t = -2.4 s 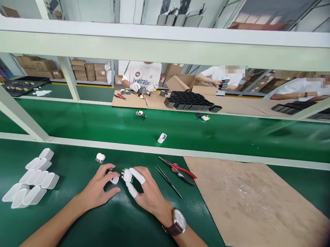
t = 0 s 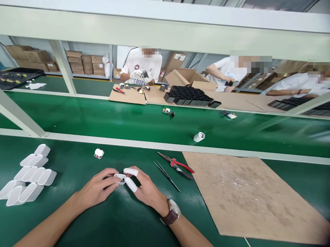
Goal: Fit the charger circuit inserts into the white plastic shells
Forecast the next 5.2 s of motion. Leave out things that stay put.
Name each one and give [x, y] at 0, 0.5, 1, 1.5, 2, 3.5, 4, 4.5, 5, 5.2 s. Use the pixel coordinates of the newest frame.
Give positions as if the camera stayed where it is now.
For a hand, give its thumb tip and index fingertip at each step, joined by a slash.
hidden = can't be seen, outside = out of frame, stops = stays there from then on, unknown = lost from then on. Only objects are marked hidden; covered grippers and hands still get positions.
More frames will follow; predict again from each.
white plastic charger shell: [120, 179] [130, 184] [144, 190] [120, 181] [119, 179] [122, 178] [142, 177] [117, 131] [101, 137] [101, 137]

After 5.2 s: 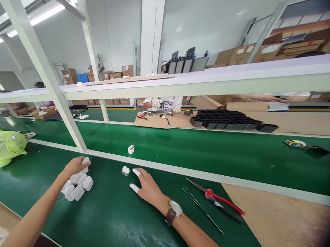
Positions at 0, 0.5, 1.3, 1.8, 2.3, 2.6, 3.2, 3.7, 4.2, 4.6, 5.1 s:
white plastic charger shell: [86, 162] [122, 180] [135, 189] [136, 192] [138, 194] [140, 197] [141, 196] [141, 197] stops
charger circuit insert: [125, 171] [147, 184] [145, 190] [142, 193] [143, 194] [142, 197] [141, 197] [142, 198] [142, 202] stops
metal tweezers: [203, 209] [203, 209] [203, 209] [203, 209] [203, 209] [203, 209] [203, 209] [199, 206] [159, 204] stops
left hand: [90, 162]/[86, 160] [122, 180]/[123, 172] [136, 195]/[136, 176] [138, 199]/[138, 178] [138, 202]/[140, 180] [139, 204]/[140, 183] [138, 201]/[140, 184] [140, 204]/[145, 196] [142, 212]/[143, 186] [142, 213]/[144, 185] [140, 206]/[143, 184]
right hand: [134, 184]/[133, 171] [145, 190]/[143, 181] [151, 197]/[145, 184] [150, 201]/[142, 186] [149, 203]/[142, 189] [143, 205]/[139, 193] [145, 200]/[137, 192] [202, 210]/[194, 203] [167, 212]/[160, 212] [168, 214]/[159, 212] [166, 213]/[160, 215]

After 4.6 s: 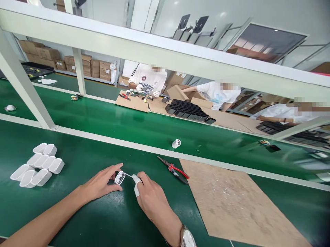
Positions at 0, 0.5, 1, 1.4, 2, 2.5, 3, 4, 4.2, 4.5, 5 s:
white plastic charger shell: [120, 178] [121, 176] [121, 176] [121, 176] [121, 175] [122, 176] [121, 176] [135, 165] [143, 165] [136, 133] [173, 141]
charger circuit insert: [10, 108] [10, 108] [10, 108] [10, 108] [10, 108] [10, 108] [10, 108] [10, 108] [10, 108] [10, 108] [83, 128]
metal tweezers: [136, 179] [134, 180] [134, 178] [133, 178] [134, 176] [135, 178] [136, 175] [158, 167] stops
left hand: [119, 188]/[123, 164] [117, 182]/[122, 163] [117, 181]/[122, 163] [117, 181]/[122, 162] [118, 181]/[123, 167] [118, 181]/[122, 174] [118, 181]/[123, 174] [114, 161]/[112, 161] [114, 158]/[111, 157] [112, 135]/[110, 131] [92, 124]/[91, 117]
right hand: [143, 186]/[136, 186] [142, 186]/[137, 189] [142, 185]/[137, 187] [139, 182]/[135, 185] [142, 181]/[138, 186] [141, 182]/[138, 187] [143, 177]/[139, 181] [134, 172]/[129, 169] [134, 174]/[129, 174] [134, 176]/[127, 174] [135, 172]/[130, 166]

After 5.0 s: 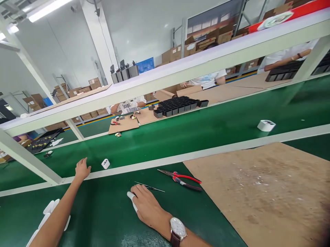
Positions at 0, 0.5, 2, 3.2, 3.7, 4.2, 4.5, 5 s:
white plastic charger shell: [66, 222] [66, 222] [66, 222] [82, 210] [116, 205] [116, 208] stops
charger circuit insert: [83, 172] [94, 173] [93, 193] stops
charger circuit insert: hidden hidden [88, 164] [90, 208] [90, 194] [90, 194] [89, 196] [91, 198]
left hand: [91, 166]/[89, 159] [96, 174]/[97, 166] [92, 168]/[95, 162] [81, 217]/[80, 221] [118, 219]/[113, 191] [115, 214]/[113, 192] stops
right hand: [137, 202]/[130, 196] [149, 188]/[140, 183] [138, 196]/[130, 194] [120, 202]/[115, 197] [131, 198]/[123, 188] [124, 208]/[113, 199] [124, 210]/[113, 200] [124, 211]/[114, 204]

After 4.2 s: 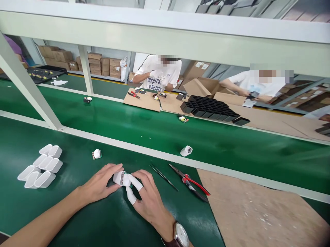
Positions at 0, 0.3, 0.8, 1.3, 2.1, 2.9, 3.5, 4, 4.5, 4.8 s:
white plastic charger shell: [119, 178] [119, 179] [119, 179] [120, 179] [120, 180] [123, 184] stops
metal tweezers: [164, 178] [164, 178] [164, 178] [164, 178] [164, 178] [164, 178] [164, 178] [164, 178] [158, 172] [139, 182]
left hand: [118, 183]/[123, 165] [118, 182]/[124, 166] [119, 183]/[124, 167] [119, 184]/[124, 167] [120, 184]/[124, 168] [120, 190]/[125, 169] [120, 187]/[124, 165] [120, 187]/[125, 169] [121, 187]/[127, 188] [121, 188]/[124, 174]
right hand: [132, 186]/[127, 175] [132, 186]/[126, 177] [131, 187]/[125, 179] [132, 188]/[125, 179] [132, 188]/[126, 176] [126, 192]/[124, 184] [126, 189]/[120, 180] [128, 189]/[122, 180] [158, 175]/[151, 172] [142, 185]/[138, 190]

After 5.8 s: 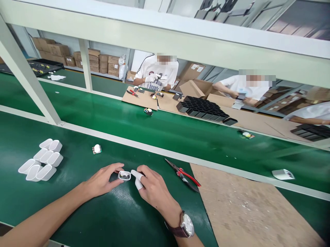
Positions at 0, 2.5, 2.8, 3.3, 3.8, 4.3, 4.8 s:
white plastic charger shell: [124, 176] [118, 169] [122, 173] [122, 174] [123, 173] [119, 170] [123, 176]
charger circuit insert: [125, 177] hidden hidden hidden hidden [121, 169] hidden
metal tweezers: [136, 175] [146, 167] stops
left hand: [121, 180]/[124, 165] [116, 165]/[120, 163] [120, 175]/[123, 168] [123, 179]/[123, 172] [124, 175]/[124, 171] [119, 176]/[121, 171] [122, 176]/[122, 170]

